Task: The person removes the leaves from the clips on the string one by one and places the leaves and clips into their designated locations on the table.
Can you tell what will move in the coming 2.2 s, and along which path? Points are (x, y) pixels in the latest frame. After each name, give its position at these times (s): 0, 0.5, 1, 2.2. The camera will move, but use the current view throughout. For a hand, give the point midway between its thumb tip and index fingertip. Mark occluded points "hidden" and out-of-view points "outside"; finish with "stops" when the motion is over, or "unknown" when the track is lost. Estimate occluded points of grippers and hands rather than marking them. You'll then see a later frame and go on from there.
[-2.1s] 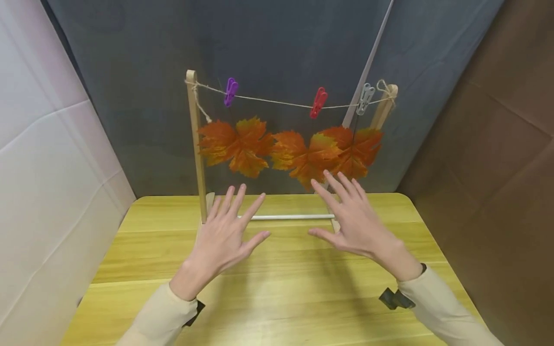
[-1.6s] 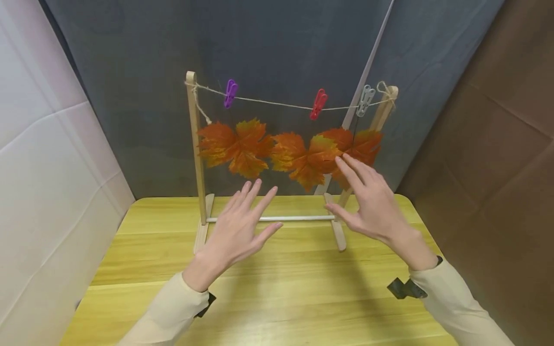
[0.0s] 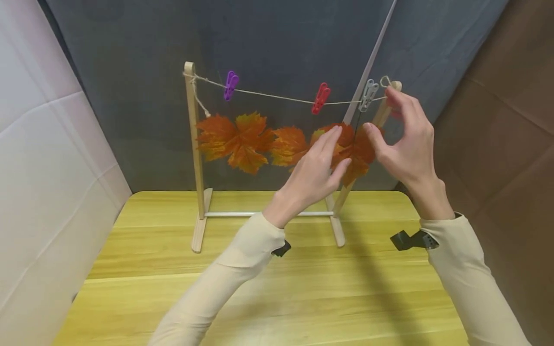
left hand: (333, 145) (340, 128) (344, 120) (346, 122)
right hand: (363, 108) (367, 95) (367, 88) (357, 87)

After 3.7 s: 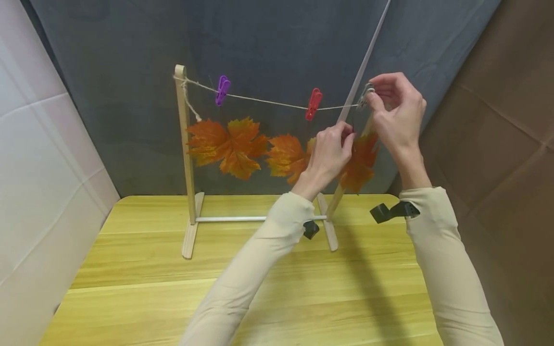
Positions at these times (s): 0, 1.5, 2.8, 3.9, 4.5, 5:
gray plastic clothespin: (366, 96) (379, 118) (378, 164) (361, 194) (355, 212) (352, 223)
orange maple leaf: (360, 161) (367, 202) (331, 247) (285, 264) (256, 267) (238, 271)
left hand: (341, 136) (354, 179) (320, 213) (279, 221) (251, 222) (229, 226)
right hand: (358, 88) (375, 113) (373, 166) (356, 198) (350, 215) (346, 226)

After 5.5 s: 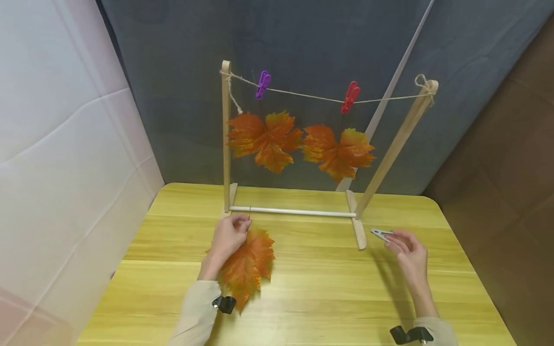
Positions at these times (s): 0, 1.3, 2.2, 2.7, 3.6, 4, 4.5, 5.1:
gray plastic clothespin: (382, 235) (379, 254) stops
orange maple leaf: (248, 263) (203, 274) (198, 269) stops
left hand: (240, 222) (193, 232) (187, 232) (188, 228) (192, 220) (196, 215) (205, 206) (219, 200)
right hand: (376, 238) (375, 256) (375, 260) (376, 261) (383, 247) (383, 237) (382, 226) (376, 210)

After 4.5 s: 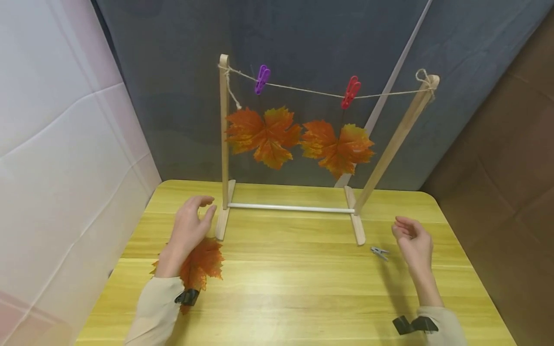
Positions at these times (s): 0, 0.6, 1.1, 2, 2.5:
left hand: (204, 203) (218, 198) (227, 186) (245, 166) (258, 152)
right hand: (381, 222) (375, 206) (370, 191) (356, 167) (353, 157)

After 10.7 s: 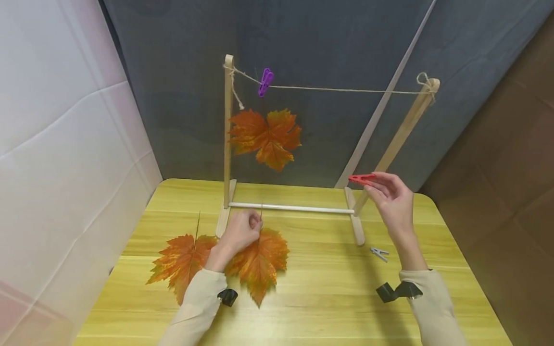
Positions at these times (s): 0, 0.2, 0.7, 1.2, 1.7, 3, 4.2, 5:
red plastic clothespin: (362, 180) (363, 187) (367, 207) (369, 220) (372, 233) (383, 264) stops
left hand: (250, 224) (249, 226) (249, 231) (249, 234) (250, 236) (250, 236) (250, 235) (239, 217)
right hand: (356, 181) (358, 189) (360, 208) (362, 220) (365, 234) (376, 263) (376, 269) (380, 248)

